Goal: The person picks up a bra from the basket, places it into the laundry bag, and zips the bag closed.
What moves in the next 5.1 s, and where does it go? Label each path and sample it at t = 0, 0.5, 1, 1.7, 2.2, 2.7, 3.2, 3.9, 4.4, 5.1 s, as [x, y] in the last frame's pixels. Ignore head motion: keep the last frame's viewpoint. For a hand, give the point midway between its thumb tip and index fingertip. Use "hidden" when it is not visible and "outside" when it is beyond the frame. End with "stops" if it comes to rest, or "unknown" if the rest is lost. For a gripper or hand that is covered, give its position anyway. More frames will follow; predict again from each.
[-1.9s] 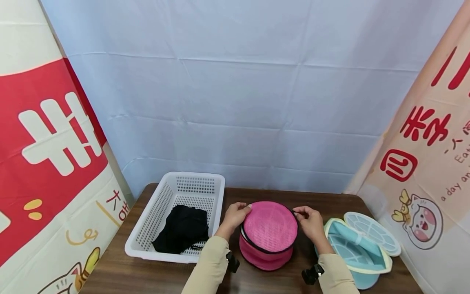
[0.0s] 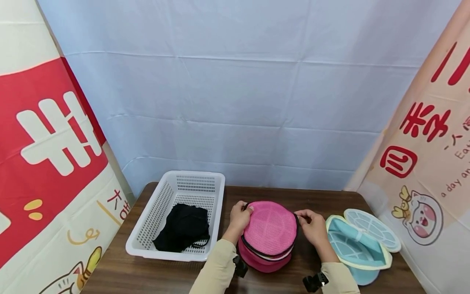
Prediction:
pink mesh laundry bag: [268, 235] [267, 236] [265, 231] stops
left hand: [257, 207] [256, 207] [251, 205] [248, 206] [245, 206] [246, 206] [244, 203] [252, 194] [256, 199] [255, 201]
right hand: [302, 215] [303, 216] [302, 219] [302, 220] stops

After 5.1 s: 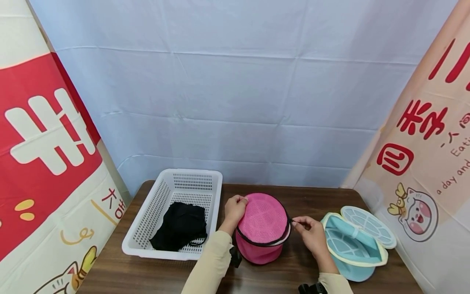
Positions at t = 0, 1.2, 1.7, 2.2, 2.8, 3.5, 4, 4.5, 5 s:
left hand: [252, 199] [245, 204] [242, 206] [240, 207] [241, 209] [240, 196] [248, 195] stops
right hand: [299, 222] [297, 225] [294, 227] [292, 228] [292, 231] [294, 228] stops

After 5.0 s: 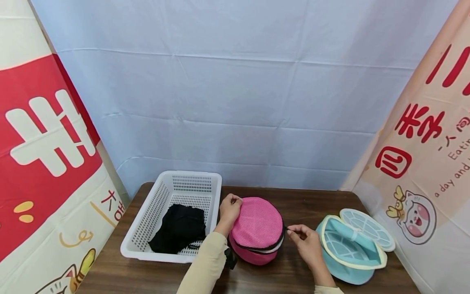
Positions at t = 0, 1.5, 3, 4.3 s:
left hand: [246, 200] [237, 207] [239, 205] [243, 202]

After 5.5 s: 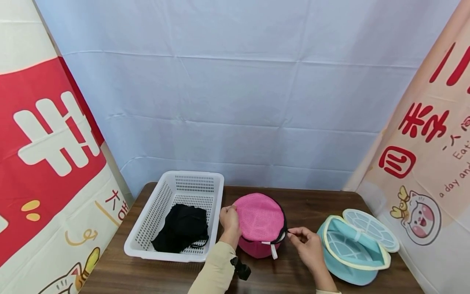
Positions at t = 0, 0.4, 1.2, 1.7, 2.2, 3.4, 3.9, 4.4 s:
left hand: [241, 206] [239, 207] [238, 207] [237, 206] [238, 203] [240, 208] [232, 212] [220, 211]
right hand: [294, 233] [291, 235] [286, 238] [281, 239] [282, 238] [295, 235] [307, 232] [320, 229]

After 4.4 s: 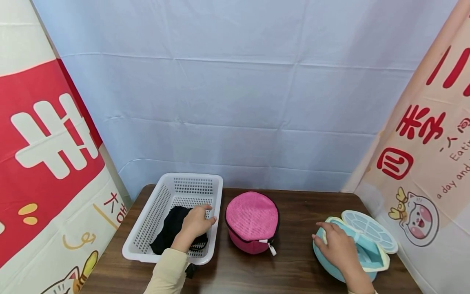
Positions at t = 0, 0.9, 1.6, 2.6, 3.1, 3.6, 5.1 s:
light blue mesh laundry bag: [356, 247] [356, 247] [356, 247] [356, 247] hidden hidden [328, 237]
black bra: [176, 228] [176, 228] [185, 230] stops
left hand: [219, 213] [200, 212] [188, 208] [178, 213] [178, 216] [184, 218] [181, 220]
right hand: [320, 230] [342, 233] [360, 236] [378, 256] unknown

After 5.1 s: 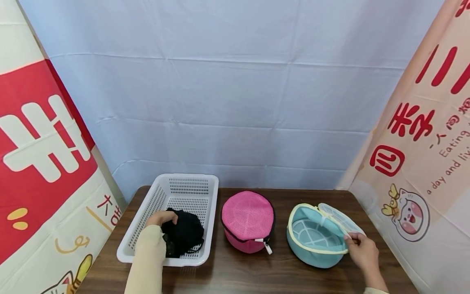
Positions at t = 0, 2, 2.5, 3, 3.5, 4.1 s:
right hand: [354, 236] [344, 247] [348, 241] [345, 237] [346, 241] [347, 235]

